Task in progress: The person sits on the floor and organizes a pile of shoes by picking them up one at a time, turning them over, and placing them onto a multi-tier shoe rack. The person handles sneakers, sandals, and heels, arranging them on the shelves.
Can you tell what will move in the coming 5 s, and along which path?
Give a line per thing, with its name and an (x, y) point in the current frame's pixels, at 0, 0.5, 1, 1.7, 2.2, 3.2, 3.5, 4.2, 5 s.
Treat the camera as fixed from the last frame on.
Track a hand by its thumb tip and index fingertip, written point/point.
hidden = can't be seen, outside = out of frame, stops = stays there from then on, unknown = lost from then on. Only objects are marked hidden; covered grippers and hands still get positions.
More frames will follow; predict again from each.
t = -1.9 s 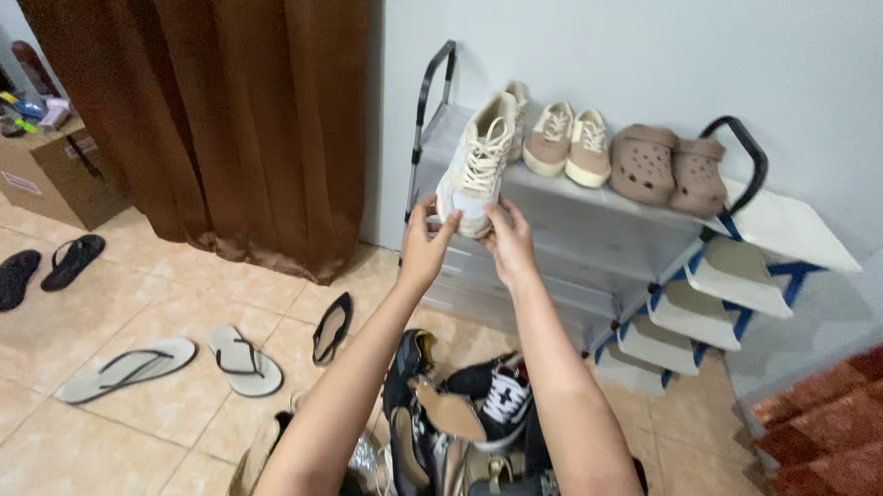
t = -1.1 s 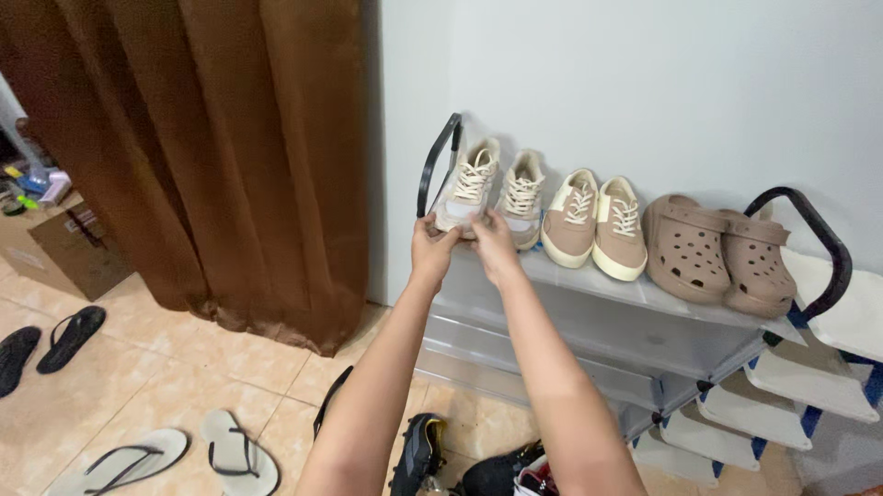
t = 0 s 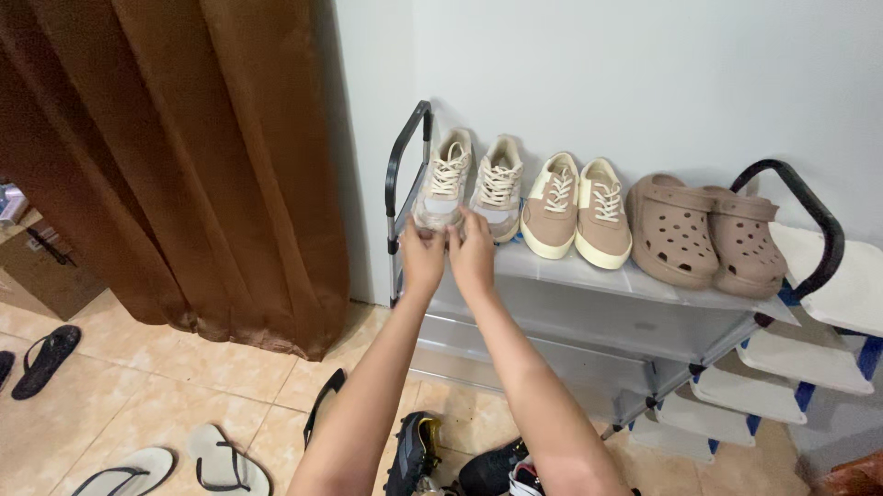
left hand: (443, 230)/(408, 212) (450, 426)/(439, 394) outside outside outside outside outside outside outside
right hand: (452, 225)/(462, 203) (472, 429)/(488, 398) outside outside outside outside outside outside outside

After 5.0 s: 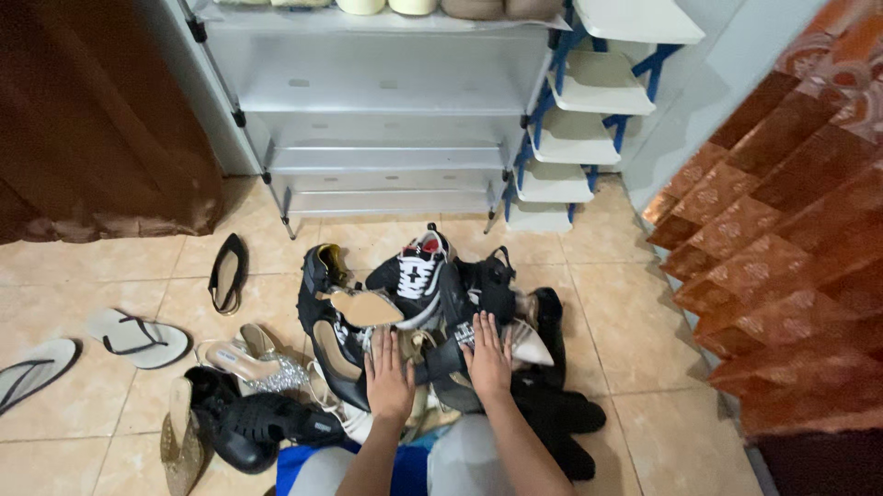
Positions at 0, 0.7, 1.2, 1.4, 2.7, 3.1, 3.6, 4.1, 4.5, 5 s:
black sneaker with white laces: (418, 276) (419, 294) (413, 215) (384, 195) (258, 210) (268, 160) (330, 136) (318, 201) (310, 210) (315, 211)
left hand: (410, 361)/(392, 332) (392, 331)/(377, 307) (384, 294)/(351, 267) (390, 262)/(333, 231) (247, 221)/(300, 194) (227, 198)/(191, 180) (345, 266)/(290, 199) (265, 194)/(247, 156) (284, 201)/(268, 187) (292, 202)/(289, 199)
right hand: (462, 346)/(479, 315) (418, 292)/(430, 269) (420, 228)/(422, 212) (391, 204)/(394, 189) (282, 316)/(344, 241) (360, 258)/(392, 207) (410, 242)/(390, 225) (393, 276)/(380, 247) (385, 284)/(379, 250) (382, 288)/(383, 253)

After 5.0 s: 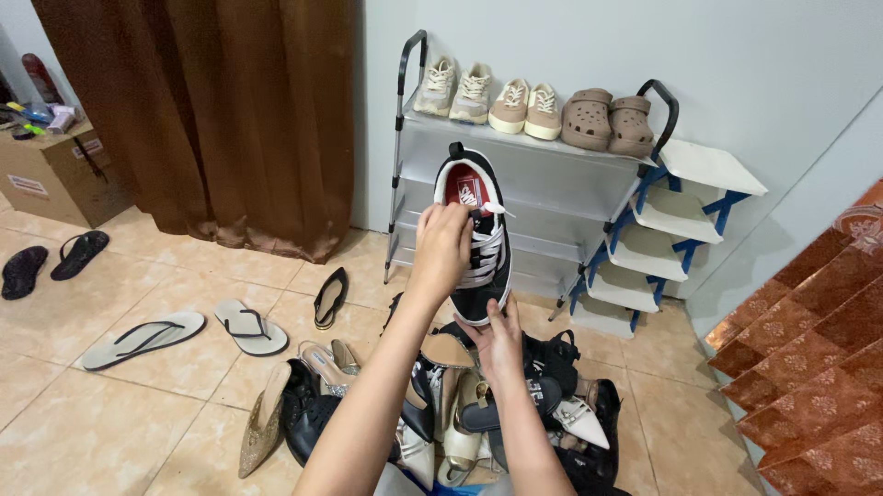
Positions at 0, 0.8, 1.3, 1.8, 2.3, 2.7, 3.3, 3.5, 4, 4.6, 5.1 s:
black sneaker with white laces: (473, 234) (474, 242) (530, 268) (561, 248) (578, 205) (578, 193) (578, 201) (581, 201) (581, 198) (582, 188) (585, 182)
left hand: (469, 222)/(467, 220) (470, 281)/(453, 258) (518, 309)/(497, 289) (548, 289)/(534, 273) (567, 247)/(554, 236) (570, 222)/(554, 213) (578, 226)/(555, 207) (580, 229)/(557, 206) (576, 232)/(558, 206) (567, 225)/(559, 200) (509, 278)/(502, 256)
right hand: (493, 301)/(493, 282) (505, 296)/(521, 279) (542, 316)/(552, 305) (567, 302)/(579, 293) (583, 260)/(592, 257) (583, 231)/(589, 228) (584, 224)/(590, 227) (587, 221)/(596, 223) (587, 221)/(594, 218) (581, 217)/(595, 209) (523, 280)/(537, 264)

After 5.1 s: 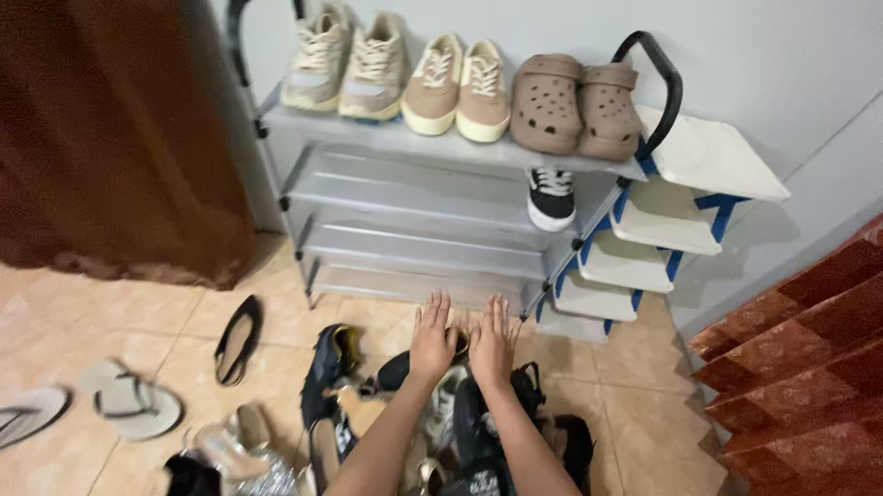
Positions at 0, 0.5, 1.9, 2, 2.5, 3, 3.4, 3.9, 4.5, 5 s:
black pointed slingback flat: (326, 452) (326, 452) (326, 452) (326, 452) (326, 452) (326, 452) (326, 452) (326, 452) (334, 450) (307, 493)
high heel with tan sole: (359, 409) (359, 409) (359, 409) (359, 409) (359, 409) (359, 409) (359, 409) (359, 409) (419, 377) (417, 392)
left hand: (456, 324)/(445, 293) (366, 465)/(346, 432) outside/(351, 483) outside/(374, 482) outside/(384, 487) outside/(343, 494) outside (330, 481)/(317, 453) (409, 462)/(406, 428) (326, 464)/(323, 446)
right hand: (475, 321)/(492, 296) (411, 459)/(425, 424) outside/(445, 464) outside/(467, 467) outside/(521, 483) outside/(482, 480) outside/(445, 468) (371, 478)/(379, 442) (435, 418)/(423, 391) (385, 439)/(377, 404)

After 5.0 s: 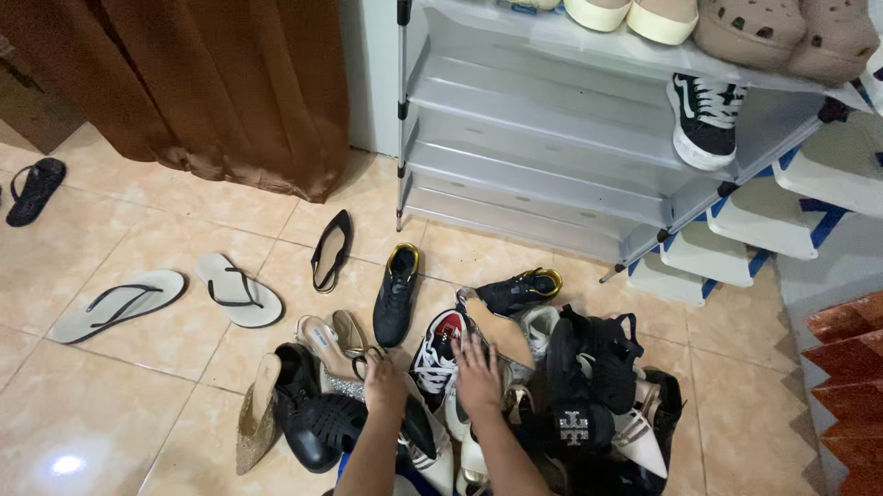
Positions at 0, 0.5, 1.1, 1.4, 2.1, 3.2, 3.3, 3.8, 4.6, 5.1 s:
black sneaker with white laces: (437, 358) (441, 363) (445, 350) (443, 349) (473, 249) (548, 289) (541, 287) (528, 236) (559, 153) (572, 150)
left hand: (399, 387)/(395, 370) (426, 363)/(414, 333) (427, 348)/(424, 353) (422, 349)/(419, 356) (436, 248)/(431, 242) (515, 330)/(471, 287) (510, 336)/(472, 292) (491, 293)/(481, 259) (545, 207)/(526, 176) (571, 204)/(549, 184)
right hand: (460, 373)/(455, 338) (453, 355)/(475, 331) (460, 347)/(468, 349) (459, 349)/(463, 352) (494, 257)/(539, 234) (533, 351)/(537, 330) (532, 346)/(539, 326) (515, 308)/(536, 286) (566, 222)/(575, 200) (604, 206)/(606, 195)

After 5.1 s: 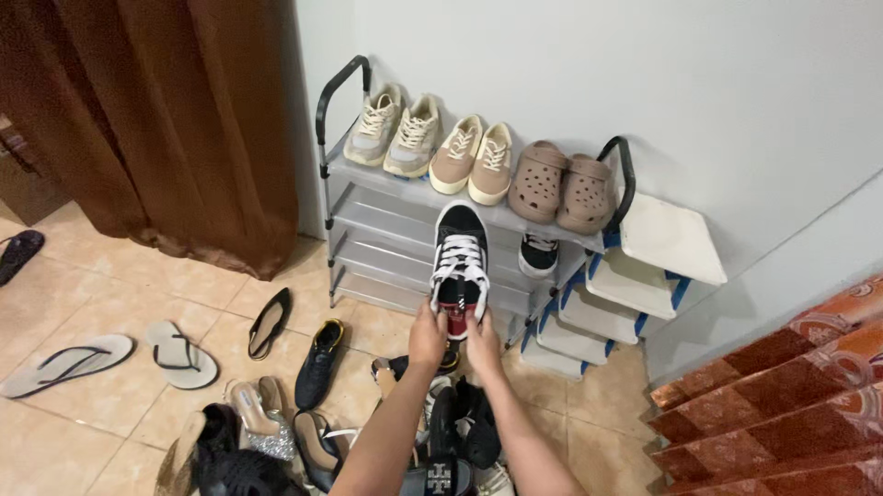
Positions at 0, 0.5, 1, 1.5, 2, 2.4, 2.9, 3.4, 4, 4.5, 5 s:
black sneaker with white laces: (459, 267) (442, 280) (392, 288) (391, 273) (408, 261) (419, 292) (414, 349) (456, 333) (493, 282) (499, 262) (503, 255)
left hand: (441, 310)/(430, 294) (409, 314)/(402, 299) (372, 319)/(373, 323) (380, 322)/(390, 303) (385, 305)/(383, 273) (371, 303)/(391, 273) (403, 282)/(426, 266) (448, 377)/(432, 352) (477, 330)/(463, 303) (491, 306)/(486, 291) (489, 272)/(489, 268)
right hand: (470, 313)/(478, 303) (444, 318)/(465, 300) (368, 341)/(403, 310) (399, 325)/(416, 292) (417, 313)/(442, 282) (510, 272)/(516, 245) (453, 397)/(455, 372) (472, 390)/(464, 383) (490, 327)/(494, 320) (504, 282)/(510, 281) (508, 265)/(512, 263)

